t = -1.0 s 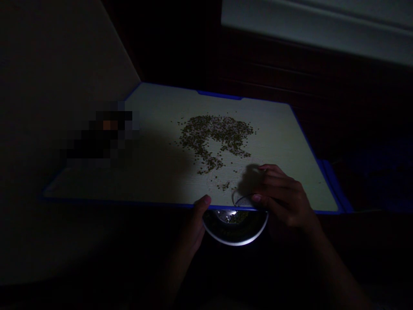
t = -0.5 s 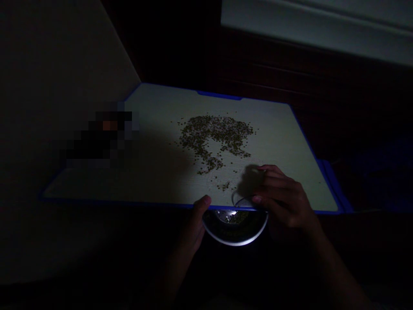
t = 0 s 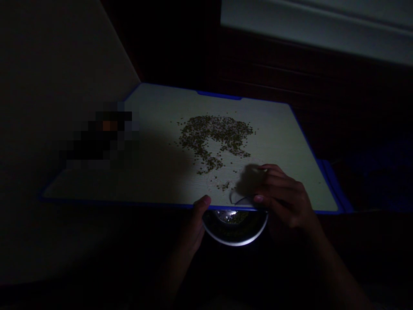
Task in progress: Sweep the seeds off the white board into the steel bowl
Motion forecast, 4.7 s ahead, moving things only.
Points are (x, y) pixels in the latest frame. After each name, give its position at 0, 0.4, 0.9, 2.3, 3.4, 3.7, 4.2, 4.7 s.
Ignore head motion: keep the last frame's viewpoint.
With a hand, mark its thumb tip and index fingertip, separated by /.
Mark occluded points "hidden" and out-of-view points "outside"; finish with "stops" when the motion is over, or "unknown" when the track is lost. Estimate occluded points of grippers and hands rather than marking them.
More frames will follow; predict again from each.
small thin scraper: (244, 200) (243, 181) (243, 185) (245, 190) (245, 201) (245, 201) (246, 204) (242, 188)
left hand: (208, 195)/(214, 195) (208, 194)/(213, 190) (208, 194)/(212, 189) (208, 194)/(212, 187) (208, 194)/(215, 196) (209, 194)/(215, 195) (208, 194)/(214, 195) (208, 194)/(214, 191)
right hand: (256, 198)/(250, 201) (259, 184)/(252, 185) (258, 187)/(250, 188) (256, 190)/(249, 193) (255, 199)/(251, 204) (255, 199)/(252, 203) (256, 200)/(251, 204) (255, 192)/(248, 192)

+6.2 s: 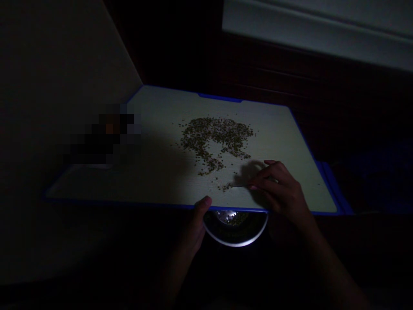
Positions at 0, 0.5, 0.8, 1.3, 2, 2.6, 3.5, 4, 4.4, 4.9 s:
small thin scraper: (241, 186) (243, 189) (243, 187) (244, 191) (246, 195) (246, 200) (246, 203) (234, 203) (235, 194) (238, 183)
right hand: (257, 187)/(247, 188) (256, 188)/(249, 189) (257, 187)/(249, 189) (258, 189)/(252, 191) (256, 193)/(253, 197) (256, 198)/(252, 203) (256, 201)/(251, 205) (245, 204)/(239, 207) (245, 199)/(238, 200) (248, 188)/(240, 185)

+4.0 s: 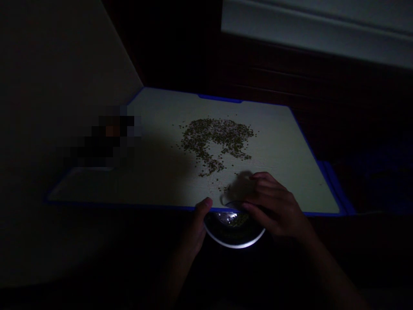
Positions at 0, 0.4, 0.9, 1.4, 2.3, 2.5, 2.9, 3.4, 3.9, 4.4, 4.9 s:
small thin scraper: (235, 205) (236, 196) (239, 184) (240, 180) (238, 176) (237, 179) (237, 182) (237, 187) (239, 191) (239, 196) (238, 203)
left hand: (211, 197)/(216, 197) (210, 197)/(215, 196) (209, 197)/(214, 191) (209, 197)/(213, 192) (210, 196)/(215, 191) (210, 197)/(214, 190) (210, 197)/(214, 189) (210, 197)/(214, 190) (209, 196)/(214, 190) (208, 197)/(211, 189) (210, 196)/(214, 198)
right hand: (246, 206)/(239, 208) (246, 201)/(239, 202) (248, 189)/(241, 187) (251, 186)/(244, 185) (247, 183)/(241, 180) (247, 185)/(240, 182) (247, 186)/(242, 187) (248, 188)/(244, 189) (249, 191)/(243, 193) (248, 195)/(243, 198) (247, 199)/(245, 205)

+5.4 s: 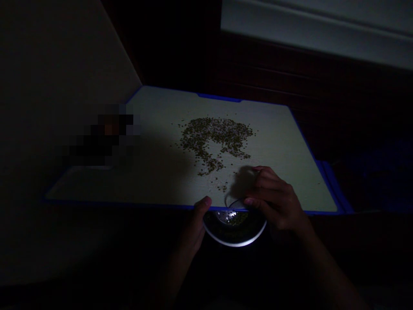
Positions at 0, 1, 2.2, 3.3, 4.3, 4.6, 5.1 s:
small thin scraper: (237, 204) (235, 185) (239, 193) (233, 196) (235, 183) (234, 187) (237, 187)
right hand: (247, 201)/(244, 205) (251, 185)/(242, 187) (250, 192)/(243, 196) (243, 199)/(240, 202) (246, 188)/(243, 189) (244, 190)/(242, 191) (250, 189)/(245, 191)

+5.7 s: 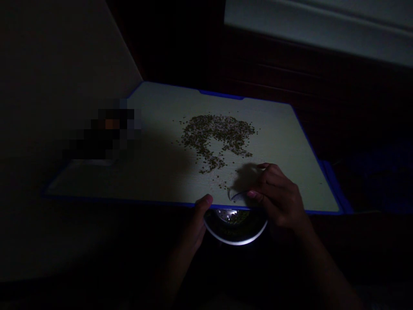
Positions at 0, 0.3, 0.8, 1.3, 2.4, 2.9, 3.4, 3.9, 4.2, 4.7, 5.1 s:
small thin scraper: (240, 195) (241, 200) (237, 182) (237, 191) (240, 197) (239, 201) (239, 203) (239, 203) (239, 189) (257, 179) (245, 170)
left hand: (209, 194)/(216, 192) (211, 193)/(216, 191) (210, 194)/(213, 187) (211, 194)/(212, 185) (210, 194)/(215, 193) (211, 194)/(214, 197) (210, 194)/(216, 195) (210, 194)/(215, 196) (210, 194)/(213, 187) (210, 194)/(212, 185) (210, 193)/(211, 183)
right hand: (251, 194)/(249, 200) (250, 196)/(250, 205) (252, 185)/(245, 186) (253, 188)/(242, 191) (250, 194)/(248, 198) (248, 198)/(249, 204) (249, 201)/(248, 207) (250, 199)/(248, 205) (250, 190)/(246, 191) (267, 181)/(269, 175) (256, 183)/(250, 168)

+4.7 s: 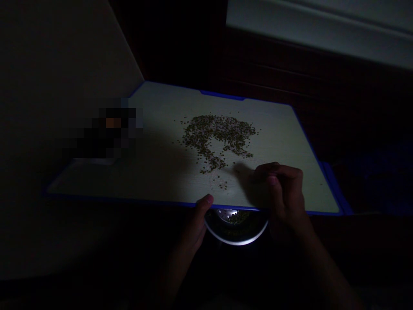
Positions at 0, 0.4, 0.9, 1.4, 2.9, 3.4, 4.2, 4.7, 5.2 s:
small thin scraper: (257, 179) (245, 170) (240, 186) (237, 188) (238, 172) (232, 181) (236, 186) (235, 191) (235, 192)
right hand: (268, 181)/(269, 175) (256, 183)/(251, 168) (252, 193)/(246, 188) (247, 195)/(240, 191) (248, 184)/(239, 176) (247, 187)/(236, 184) (249, 189)/(239, 188) (249, 192)/(240, 192) (249, 193)/(238, 193)

